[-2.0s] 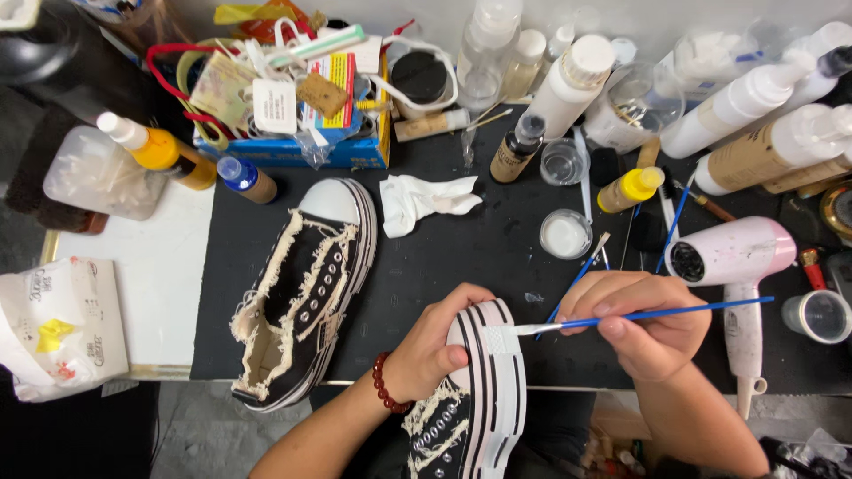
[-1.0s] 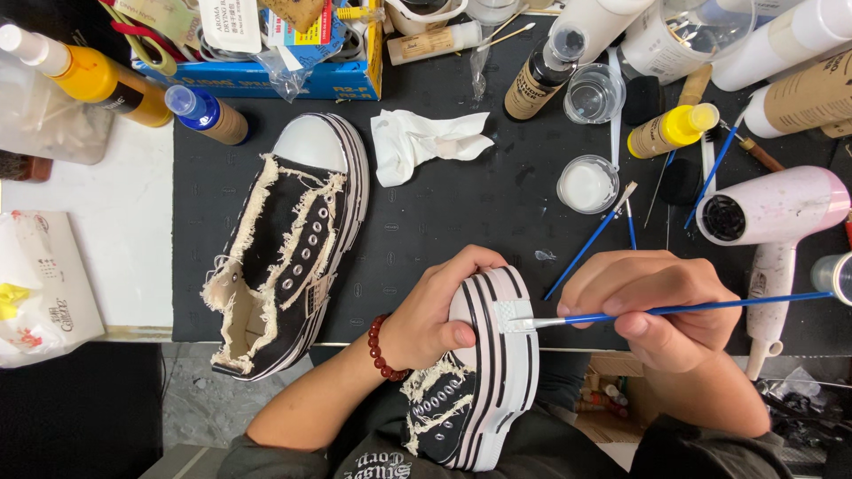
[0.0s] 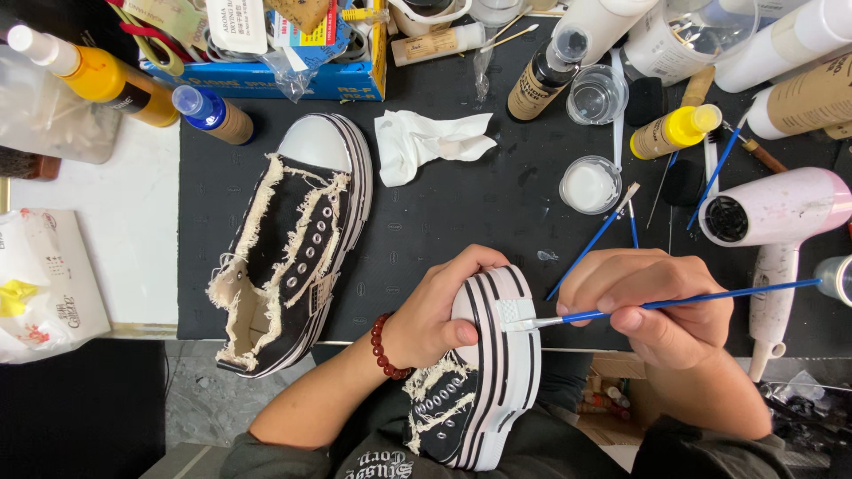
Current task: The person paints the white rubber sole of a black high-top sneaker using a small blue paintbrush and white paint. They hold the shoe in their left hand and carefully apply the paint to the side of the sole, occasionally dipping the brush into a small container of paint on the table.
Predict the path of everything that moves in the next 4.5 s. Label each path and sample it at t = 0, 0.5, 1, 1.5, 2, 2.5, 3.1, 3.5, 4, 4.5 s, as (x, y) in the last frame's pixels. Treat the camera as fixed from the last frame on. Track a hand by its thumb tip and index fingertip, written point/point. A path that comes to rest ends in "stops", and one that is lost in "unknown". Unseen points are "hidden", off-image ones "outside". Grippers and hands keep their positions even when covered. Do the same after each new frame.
blue paintbrush with white flat bristles: (662, 303) (668, 303) (665, 304) (669, 303) (670, 302) (670, 300) (670, 297) (667, 299) (682, 299) (662, 304)
right hand: (624, 317)/(610, 312) (632, 311)/(620, 312) (632, 313)/(618, 313) (637, 312)/(623, 312) (638, 309)/(622, 309) (634, 307)/(621, 307) (640, 303)/(623, 306) (639, 307)/(624, 307) (651, 306)/(637, 303) (635, 310)/(628, 304)

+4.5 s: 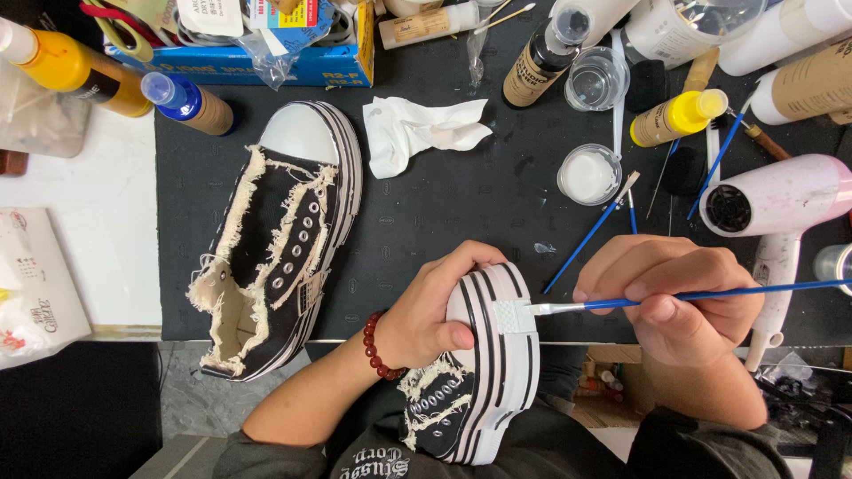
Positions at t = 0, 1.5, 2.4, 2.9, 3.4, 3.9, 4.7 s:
blue paintbrush with white flat bristles: (686, 295) (678, 325) (651, 329) (650, 339) (645, 347) (646, 334) (640, 314)
left hand: (465, 340)/(502, 268) (456, 352)/(500, 278) (467, 361)/(499, 277) stops
right hand: (656, 304)/(646, 296) (648, 321)/(639, 316) (615, 330)/(614, 311) (612, 338)/(615, 319) (609, 348)/(608, 332) (613, 337)/(612, 320) (614, 329)/(600, 317)

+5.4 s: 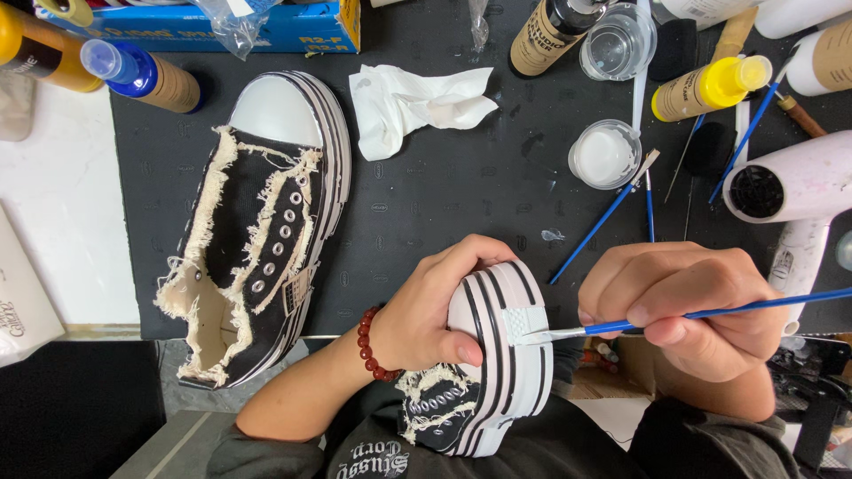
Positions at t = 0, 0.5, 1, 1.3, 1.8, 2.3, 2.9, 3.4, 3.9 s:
blue paintbrush with white flat bristles: (695, 314) (699, 319) (713, 319) (699, 309) (692, 304) (687, 305) (691, 323) (692, 366) (682, 391)
right hand: (665, 329)/(647, 319) (682, 323)/(658, 314) (707, 329)/(675, 307) (687, 328)/(658, 305) (665, 315)/(648, 300) (673, 308)/(655, 292) (676, 325)/(648, 306) (665, 363)/(656, 340) (660, 397)/(656, 359)

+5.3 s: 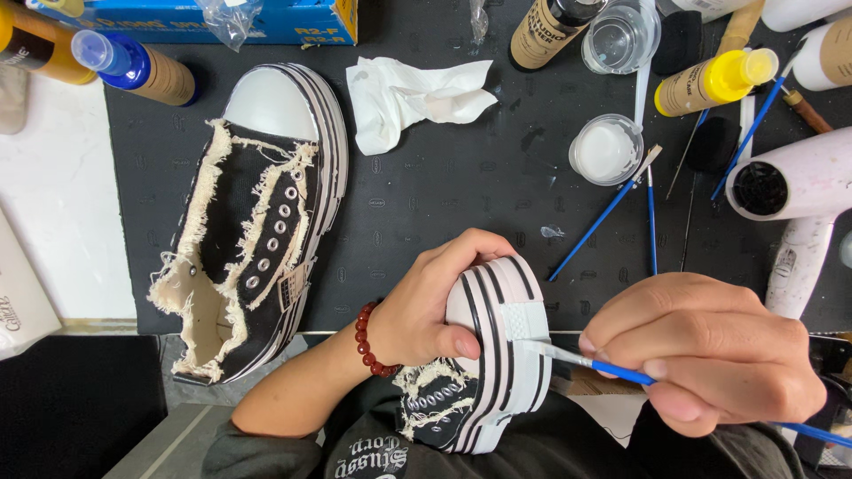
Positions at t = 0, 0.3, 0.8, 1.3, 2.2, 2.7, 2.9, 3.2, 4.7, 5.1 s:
blue paintbrush with white flat bristles: (695, 394) (695, 400) (687, 348) (676, 340) (664, 332) (661, 327) (661, 331) (657, 327) (663, 289) (661, 287)
right hand: (670, 390)/(675, 363) (664, 394)/(671, 364) (689, 349)/(665, 314) (662, 348)/(639, 307) (647, 332)/(651, 271) (645, 328)/(640, 281) (639, 331)/(637, 278) (638, 327)/(647, 266) (641, 289)/(628, 283) (640, 288)/(626, 277)

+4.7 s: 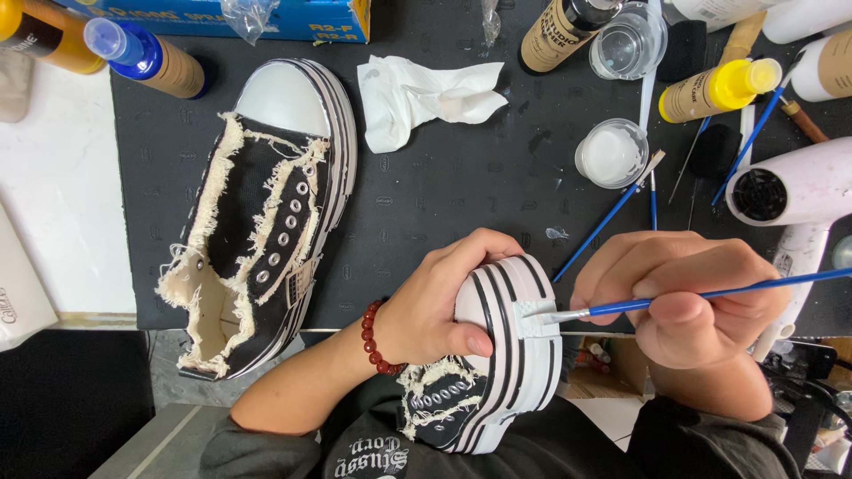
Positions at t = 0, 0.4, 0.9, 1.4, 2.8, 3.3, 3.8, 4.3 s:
blue paintbrush with white flat bristles: (700, 294) (698, 292) (697, 304) (699, 310) (699, 348) (697, 349) (704, 343) (703, 365)
right hand: (678, 294)/(659, 287) (678, 293)/(656, 281) (674, 293)/(653, 281) (688, 300)/(668, 285) (679, 336)/(668, 326) (706, 343)/(681, 322) (687, 335)/(704, 295) (681, 347)/(673, 338)

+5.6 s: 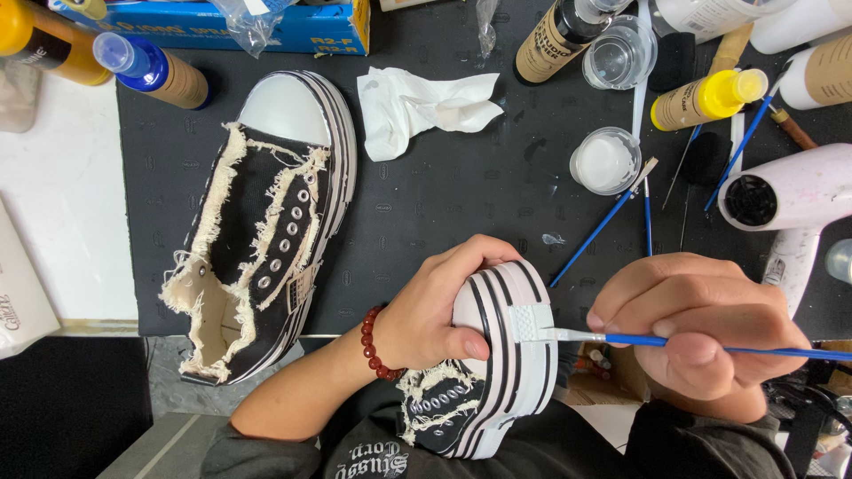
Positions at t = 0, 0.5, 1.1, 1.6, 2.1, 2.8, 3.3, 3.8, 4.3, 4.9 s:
black sneaker with striped white sole: (489, 361) (488, 359) (491, 364) (493, 365) (494, 363) (492, 362) (493, 362) (497, 372) (493, 418) (500, 433)
blue paintbrush with white flat bristles: (703, 347) (698, 331) (712, 318) (717, 320) (704, 331) (707, 314) (708, 318) (730, 298) (803, 334) (699, 316)
left hand: (473, 354)/(516, 263) (473, 354)/(516, 262) (483, 358)/(515, 265) (484, 359)/(516, 266) (480, 355)/(517, 264) (482, 356)/(517, 265) (483, 356)/(517, 265) (488, 361)/(518, 268) (482, 397)/(510, 288) (481, 410)/(515, 294)
right hand: (700, 333)/(668, 320) (699, 328)/(667, 293) (691, 290)/(678, 296) (696, 291)/(674, 290) (683, 308)/(662, 302) (692, 298)/(669, 294) (687, 304)/(675, 296) (723, 302)/(687, 284) (787, 294)/(791, 283) (679, 297)/(698, 292)

